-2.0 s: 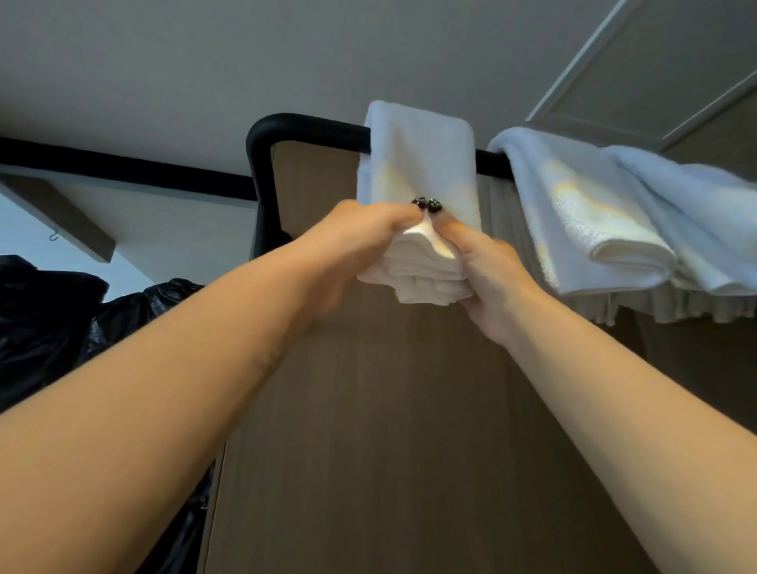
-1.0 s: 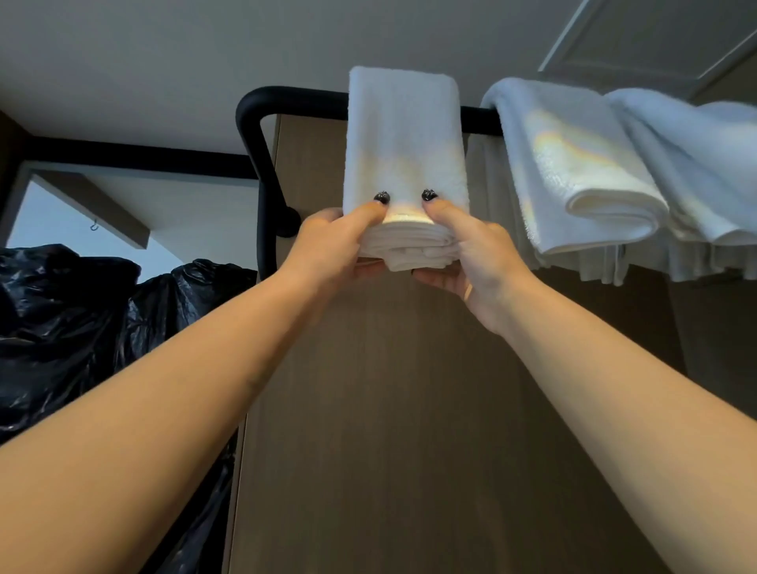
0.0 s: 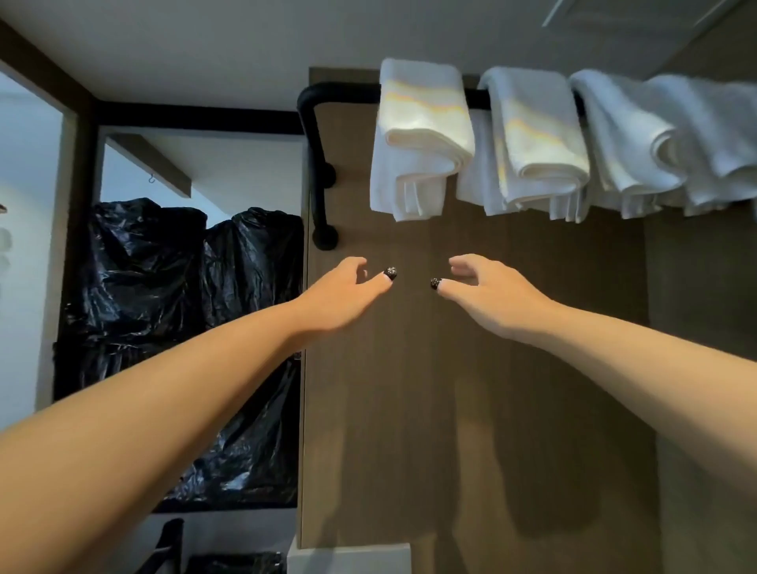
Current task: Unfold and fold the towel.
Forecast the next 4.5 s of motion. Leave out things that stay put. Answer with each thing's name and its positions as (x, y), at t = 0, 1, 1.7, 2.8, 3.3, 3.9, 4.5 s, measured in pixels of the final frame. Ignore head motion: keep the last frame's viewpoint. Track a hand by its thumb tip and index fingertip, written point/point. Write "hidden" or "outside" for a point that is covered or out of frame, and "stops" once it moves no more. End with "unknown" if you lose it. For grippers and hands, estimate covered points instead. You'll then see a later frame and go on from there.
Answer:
left hand: (391, 270)/(365, 252) outside/(306, 555) outside outside outside outside outside
right hand: (434, 278)/(446, 255) outside/(373, 570) outside outside outside outside outside

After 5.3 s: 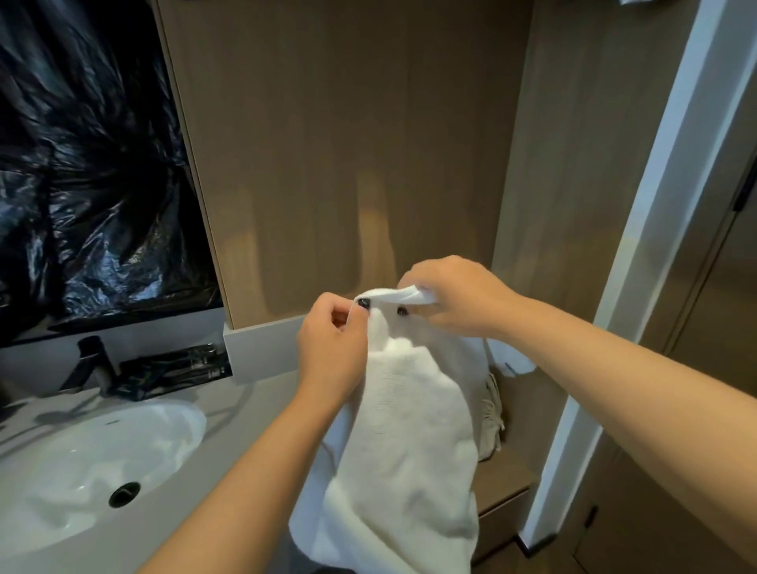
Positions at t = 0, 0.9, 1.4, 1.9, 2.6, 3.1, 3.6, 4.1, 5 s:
white hand towel: (402, 444) (389, 401) (438, 436) (369, 457) (311, 447) (239, 475) (268, 461) (305, 425) (314, 459)
left hand: (355, 307)/(356, 321) (349, 326)/(346, 332) (381, 278)/(382, 299) (347, 347)/(332, 349) (259, 350)/(268, 360) (233, 339)/(222, 351) (220, 390)/(207, 391) (212, 369)/(218, 363) (299, 438)/(307, 413)
right hand: (401, 310)/(397, 302) (421, 172)/(406, 161) (444, 295)/(446, 273) (351, 332)/(374, 343) (334, 346)/(314, 273) (224, 408)/(262, 385) (277, 322)/(310, 340) (360, 301)/(371, 319) (340, 318)/(341, 316)

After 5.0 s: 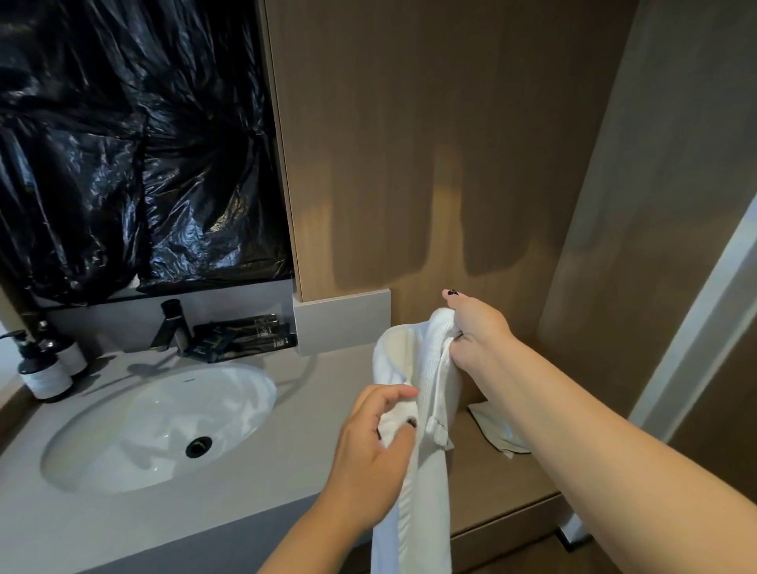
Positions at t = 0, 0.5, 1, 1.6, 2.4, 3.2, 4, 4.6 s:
white hand towel: (420, 438) (431, 410) (406, 438) (353, 429) (439, 460) (563, 483) (463, 449) (385, 455)
left hand: (410, 417)/(419, 392) (440, 416)/(434, 409) (372, 347)/(382, 348) (292, 307)/(300, 312) (301, 355)/(310, 357) (443, 364)/(450, 369) (325, 379)/(321, 382) (238, 353)/(250, 345)
right hand: (437, 298)/(436, 296) (450, 303)/(448, 299) (457, 383)/(433, 369) (439, 418)/(433, 407) (580, 391)/(529, 353) (731, 414)/(738, 418) (573, 327)/(594, 337) (496, 323)/(515, 334)

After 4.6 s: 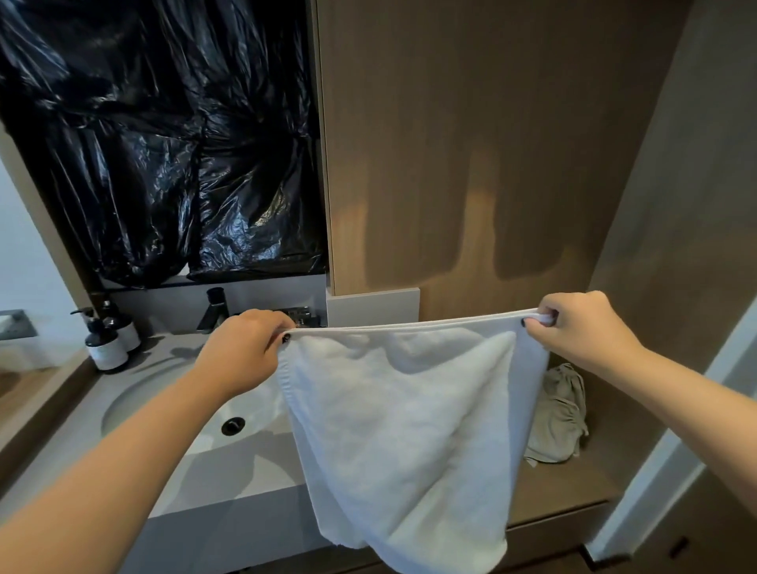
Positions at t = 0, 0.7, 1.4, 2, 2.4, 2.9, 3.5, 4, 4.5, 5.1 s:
white hand towel: (412, 438) (364, 433) (388, 405) (383, 403) (385, 400) (389, 399) (385, 419) stops
left hand: (280, 334)/(291, 328) (270, 343)/(275, 343) (302, 349)/(309, 350) (357, 368)/(349, 351) (351, 360)/(344, 350) (308, 417)/(303, 397) (281, 533)/(290, 498) (305, 539)/(313, 515) (323, 511)/(328, 494) (342, 477)/(341, 461)
right hand: (525, 321)/(544, 332) (469, 340)/(476, 347) (428, 322)/(429, 326) (378, 372)/(375, 352) (378, 365)/(375, 346) (364, 400)/(359, 382) (337, 504)/(353, 483) (332, 495)/(357, 499) (357, 466)/(363, 470) (383, 457)/(383, 448)

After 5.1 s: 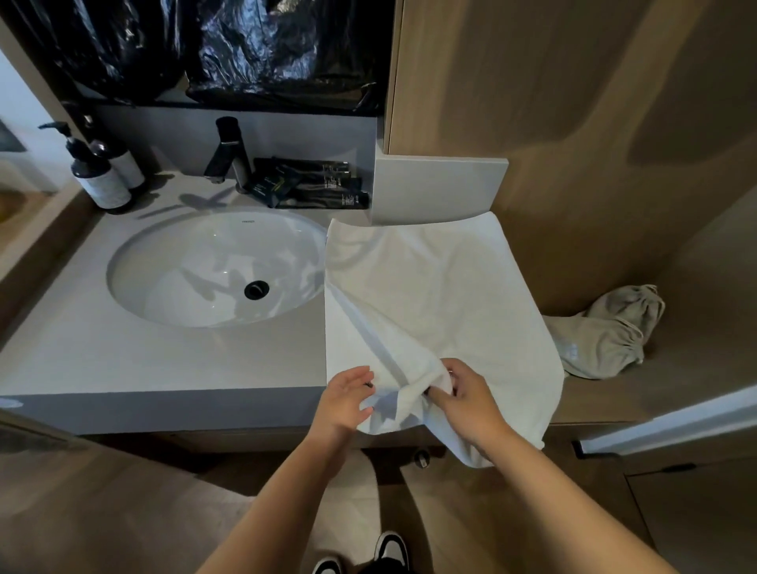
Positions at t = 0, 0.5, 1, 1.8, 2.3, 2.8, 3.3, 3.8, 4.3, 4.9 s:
white hand towel: (438, 331) (440, 327) (440, 342) (434, 340) (434, 349) (431, 351) (428, 341) (428, 341) (428, 341) (425, 357)
left hand: (372, 391)/(373, 373) (400, 388)/(399, 378) (379, 415)/(389, 399) (362, 430)/(361, 425) (359, 450)/(372, 441) (353, 439)/(374, 443) (357, 427)/(372, 414) (320, 403)/(333, 378) (336, 401)/(330, 379) (313, 445)/(287, 432)
right hand: (425, 381)/(425, 370) (430, 397)/(421, 384) (367, 488)/(390, 391) (409, 435)/(391, 425) (392, 504)/(369, 459) (394, 532)/(372, 468) (463, 488)/(454, 456) (559, 432)/(568, 456) (552, 484)/(563, 487) (535, 502)/(544, 459)

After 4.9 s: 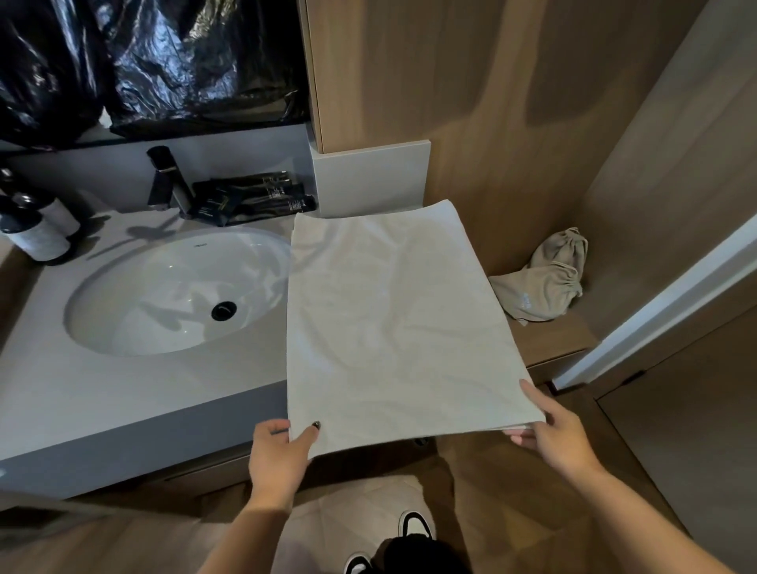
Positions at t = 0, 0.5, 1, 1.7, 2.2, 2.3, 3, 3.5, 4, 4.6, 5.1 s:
white hand towel: (400, 325) (396, 331) (390, 309) (391, 298) (391, 298) (391, 298) (391, 298) (391, 298) (391, 298) (391, 298) (392, 314)
left hand: (318, 424)/(290, 421) (283, 433)/(282, 437) (318, 387)/(312, 365) (369, 289)/(360, 264) (360, 251)/(343, 233) (361, 250)/(344, 231) (351, 244)/(328, 225) (348, 254)/(334, 235) (338, 330)/(323, 302) (319, 406)/(296, 390) (337, 409)/(332, 410)
right hand: (519, 417)/(517, 381) (518, 423)/(513, 411) (464, 389)/(452, 376) (385, 296)/(383, 269) (416, 240)/(426, 220) (416, 236)/(427, 217) (383, 239)/(381, 219) (405, 264)/(404, 243) (396, 308)/(394, 283) (376, 394)/(365, 369) (469, 390)/(489, 371)

